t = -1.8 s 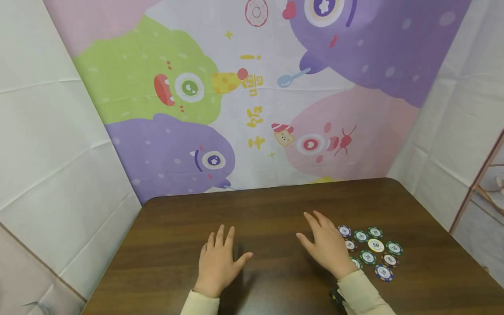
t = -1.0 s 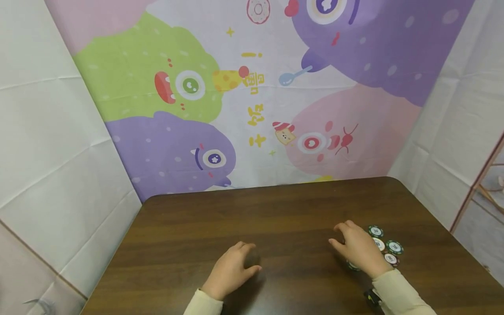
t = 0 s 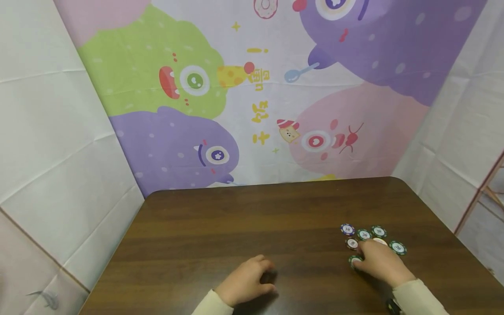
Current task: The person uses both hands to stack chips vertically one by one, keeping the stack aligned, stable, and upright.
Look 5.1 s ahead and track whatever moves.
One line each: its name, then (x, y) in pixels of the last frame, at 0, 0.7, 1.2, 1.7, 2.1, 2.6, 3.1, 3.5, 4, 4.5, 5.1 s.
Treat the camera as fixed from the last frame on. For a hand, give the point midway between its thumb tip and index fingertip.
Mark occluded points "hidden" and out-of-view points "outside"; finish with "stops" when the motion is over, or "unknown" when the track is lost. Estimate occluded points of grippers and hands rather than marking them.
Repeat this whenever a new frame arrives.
green poker chip: (356, 262) (355, 262) (352, 262) (335, 263) (316, 265) (294, 268) (287, 273) (284, 273) stops
left hand: (273, 273) (276, 274) (277, 270) (279, 267) (281, 266) (281, 267) (278, 273) (278, 273) stops
right hand: (350, 256) (352, 260) (349, 261) (330, 259) (311, 261) (291, 263) (285, 268) (283, 272) (283, 270) (294, 258) (313, 244)

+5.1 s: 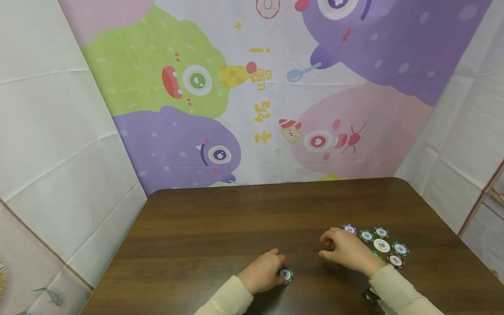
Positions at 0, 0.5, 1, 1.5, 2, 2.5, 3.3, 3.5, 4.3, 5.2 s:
brown poker chip: (354, 244) (354, 244) (354, 244) (353, 243) (353, 244) (347, 241) (309, 247) (301, 252) (288, 267) (284, 272)
right hand: (314, 244) (329, 231) (343, 234) (348, 241) (349, 241) (343, 239) (303, 243) (296, 248) (285, 262) (281, 268)

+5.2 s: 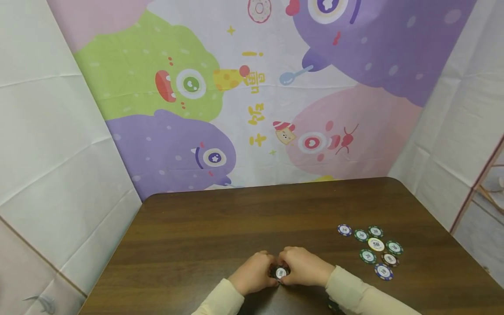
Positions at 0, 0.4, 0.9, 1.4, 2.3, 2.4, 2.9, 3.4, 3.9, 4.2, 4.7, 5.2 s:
right hand: (277, 270) (277, 270) (276, 271) (276, 267) (303, 245) (306, 241) (326, 226) (338, 225) (339, 230) stops

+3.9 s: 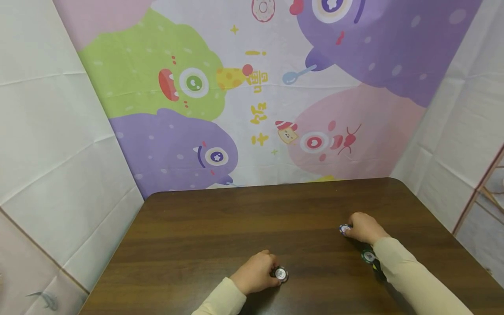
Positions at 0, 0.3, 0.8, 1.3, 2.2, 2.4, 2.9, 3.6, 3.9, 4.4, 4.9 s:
purple poker chip: (346, 229) (346, 229) (345, 229) (340, 230) (310, 240) (302, 246) (287, 263) (282, 271) stops
right hand: (341, 230) (341, 230) (341, 228) (338, 229) (306, 237) (298, 242) (285, 258) (282, 266) stops

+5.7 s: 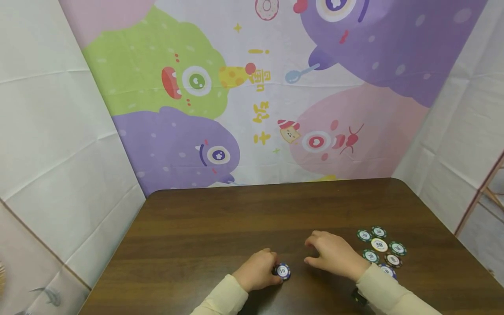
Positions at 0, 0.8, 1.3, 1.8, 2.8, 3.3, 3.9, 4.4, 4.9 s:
green poker chip: (371, 255) (371, 255) (371, 255) (371, 255) (369, 256) (364, 252) (343, 242) (322, 244) (306, 252)
right hand: (300, 248) (333, 239) (351, 241) (358, 247) (363, 254) (360, 250) (335, 239) (315, 240) (299, 247)

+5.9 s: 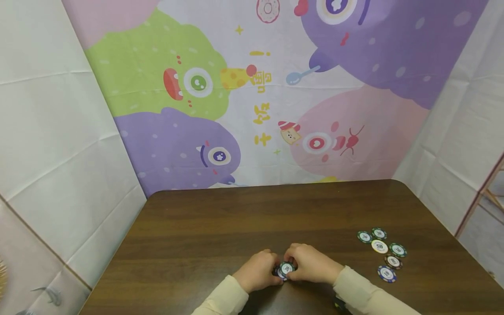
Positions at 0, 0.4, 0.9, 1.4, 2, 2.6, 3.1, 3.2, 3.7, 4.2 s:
right hand: (282, 263) (280, 266) (279, 266) (278, 265) (299, 253) (331, 245) (361, 252) (366, 255) (374, 264) (375, 267)

